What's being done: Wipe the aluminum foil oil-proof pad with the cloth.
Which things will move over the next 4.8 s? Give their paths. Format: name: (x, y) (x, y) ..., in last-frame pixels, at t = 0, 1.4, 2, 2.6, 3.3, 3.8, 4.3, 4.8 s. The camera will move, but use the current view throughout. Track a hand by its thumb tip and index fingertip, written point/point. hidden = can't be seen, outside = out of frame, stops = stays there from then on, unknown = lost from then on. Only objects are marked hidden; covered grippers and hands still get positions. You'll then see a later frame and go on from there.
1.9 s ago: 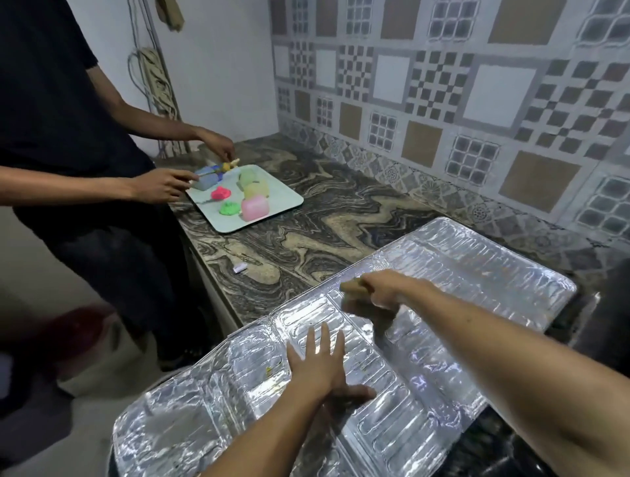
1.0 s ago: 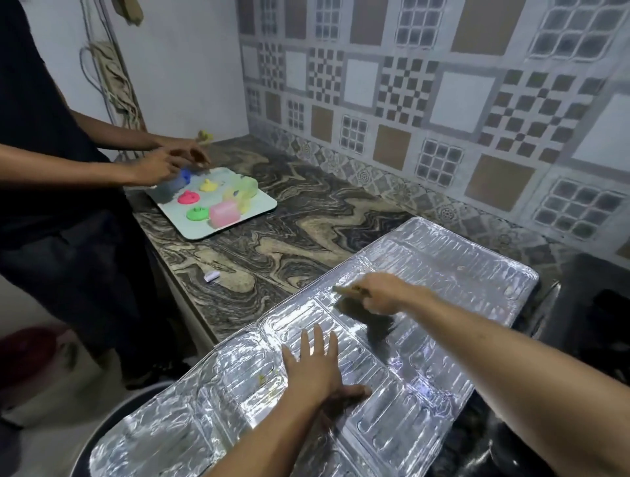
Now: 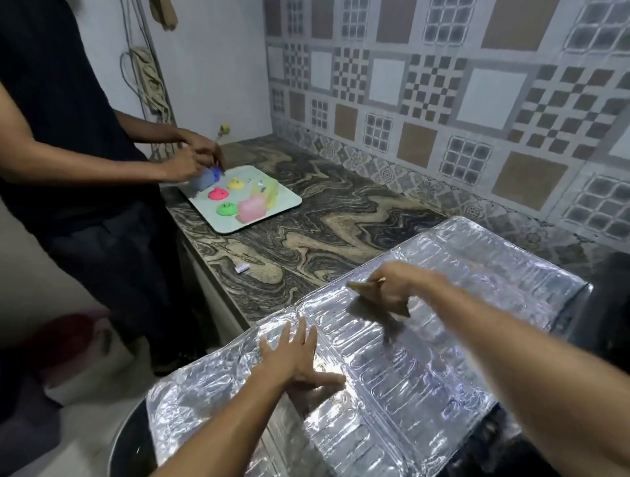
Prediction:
brown cloth: (379, 296) (382, 376) (370, 314) (359, 335) (343, 354) (338, 402) (347, 375) (318, 444)
left hand: (343, 380)/(314, 321) (322, 358)/(297, 304) (293, 365)/(281, 317) (296, 365)/(280, 317) (297, 370)/(279, 317) (295, 373)/(279, 316) (243, 353)/(224, 368) (234, 345)/(241, 348)
right hand: (383, 293)/(366, 291) (400, 356)/(378, 367) (379, 292)/(374, 291) (370, 322)/(347, 320) (348, 342)/(337, 351) (358, 403)/(335, 398) (377, 379)/(345, 375) (333, 450)/(311, 460)

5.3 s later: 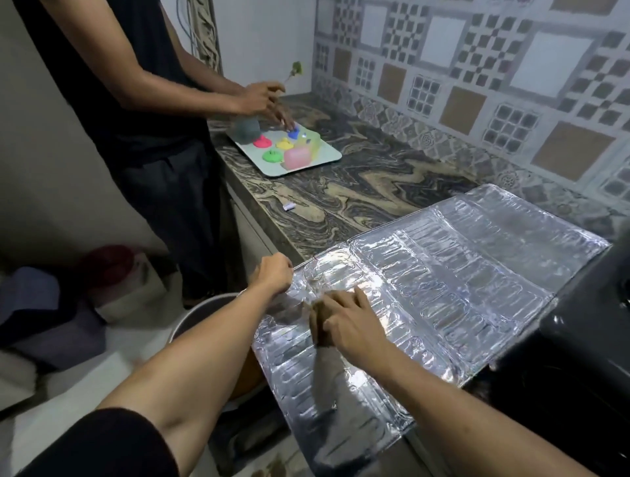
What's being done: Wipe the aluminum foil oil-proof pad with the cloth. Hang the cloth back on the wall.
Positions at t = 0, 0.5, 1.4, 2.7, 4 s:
brown cloth: (323, 320) (324, 332) (313, 331) (401, 319) outside
aluminum foil oil-proof pad: (413, 295) (408, 305) (404, 312) (412, 309) outside
left hand: (286, 270)/(295, 276) (290, 269)/(297, 275) (293, 275)/(300, 280) (370, 311)/(366, 300) outside
right hand: (326, 328)/(329, 337) (333, 321)/(319, 315) (339, 346)/(313, 336) (430, 327)/(397, 308) outside

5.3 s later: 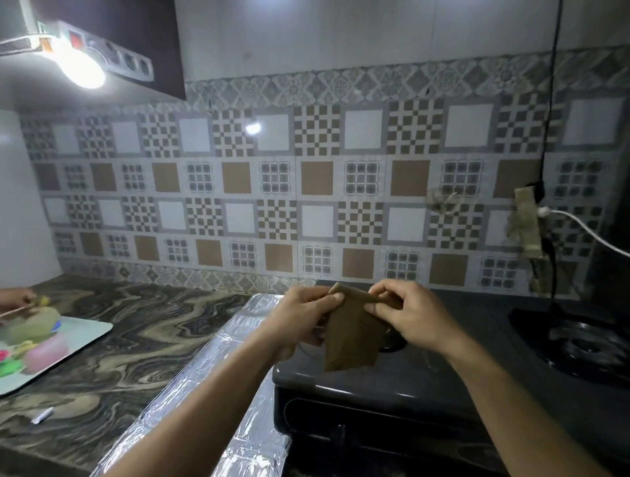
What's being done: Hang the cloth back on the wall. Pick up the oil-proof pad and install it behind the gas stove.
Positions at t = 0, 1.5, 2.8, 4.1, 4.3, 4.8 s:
brown cloth: (352, 327) (480, 240) (453, 231) (424, 207) stops
aluminum foil oil-proof pad: (241, 393) (241, 393) (241, 393) (241, 393) (179, 418) (209, 364)
left hand: (342, 298)/(350, 299) (450, 235)/(466, 222) (432, 223)/(435, 222) (166, 466)/(144, 476) outside (127, 435)/outside
right hand: (364, 303)/(363, 300) (454, 213)/(445, 205) (450, 215)/(444, 212) outside/(225, 469) (207, 440)/(199, 435) (197, 357)/(186, 360)

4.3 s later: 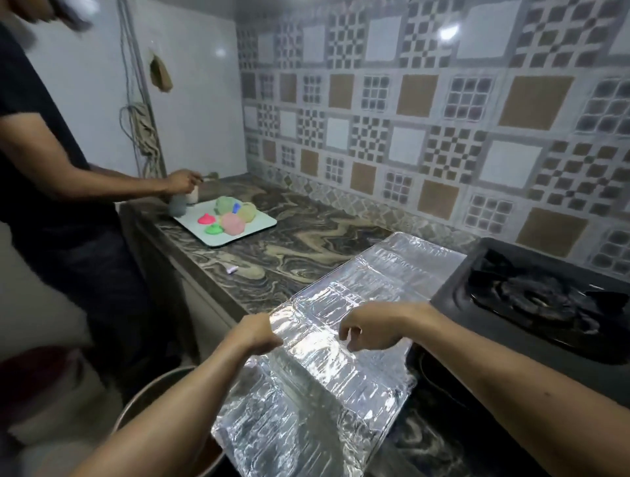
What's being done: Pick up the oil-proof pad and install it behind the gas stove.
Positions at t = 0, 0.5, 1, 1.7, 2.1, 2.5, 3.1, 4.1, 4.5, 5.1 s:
aluminum foil oil-proof pad: (345, 320) (364, 316) (347, 309) (346, 226) (391, 166) (471, 169) (564, 187) (579, 219) (590, 223) (602, 228)
left hand: (280, 340)/(265, 338) (279, 308)/(258, 328) (268, 293)/(245, 308) (250, 176)/(237, 191) (281, 137)/(273, 151) (342, 147)/(337, 160) (450, 155)/(445, 164) (449, 182)/(440, 187) (450, 192)/(445, 195) (475, 193)/(456, 200)
right hand: (346, 345)/(338, 337) (337, 271)/(327, 270) (326, 257)/(323, 259) (426, 168)/(421, 163) (504, 111)/(488, 109) (626, 119)/(605, 103) outside outside outside (614, 198)/(615, 175)

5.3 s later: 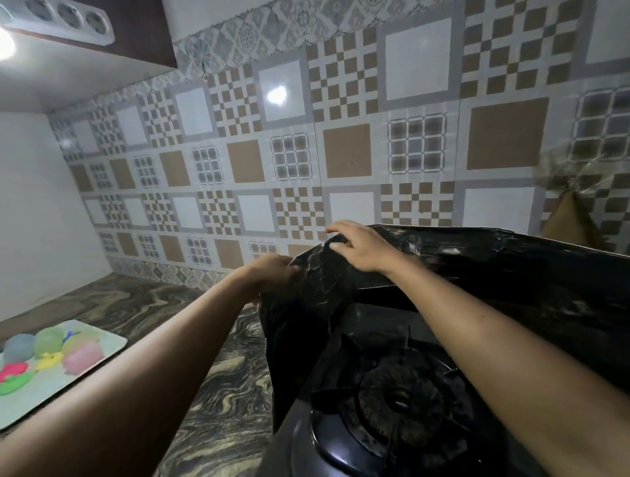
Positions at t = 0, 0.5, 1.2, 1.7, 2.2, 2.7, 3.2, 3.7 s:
aluminum foil oil-proof pad: (448, 270) (435, 271) (441, 269) (452, 271) (444, 276) (437, 276) (438, 270) (443, 271)
left hand: (301, 269)/(301, 276) (290, 283)/(287, 288) (283, 285)/(287, 288) (299, 285)/(294, 291) (356, 231)/(343, 212) (475, 239)/(480, 234) (475, 226)/(478, 230) (480, 232)/(476, 232)
right hand: (331, 245)/(324, 229) (313, 243)/(309, 244) (325, 236)/(322, 238) (334, 238)/(329, 235) (450, 221)/(451, 211) (530, 240)/(527, 246) (527, 223)/(522, 227) (528, 230)/(525, 227)

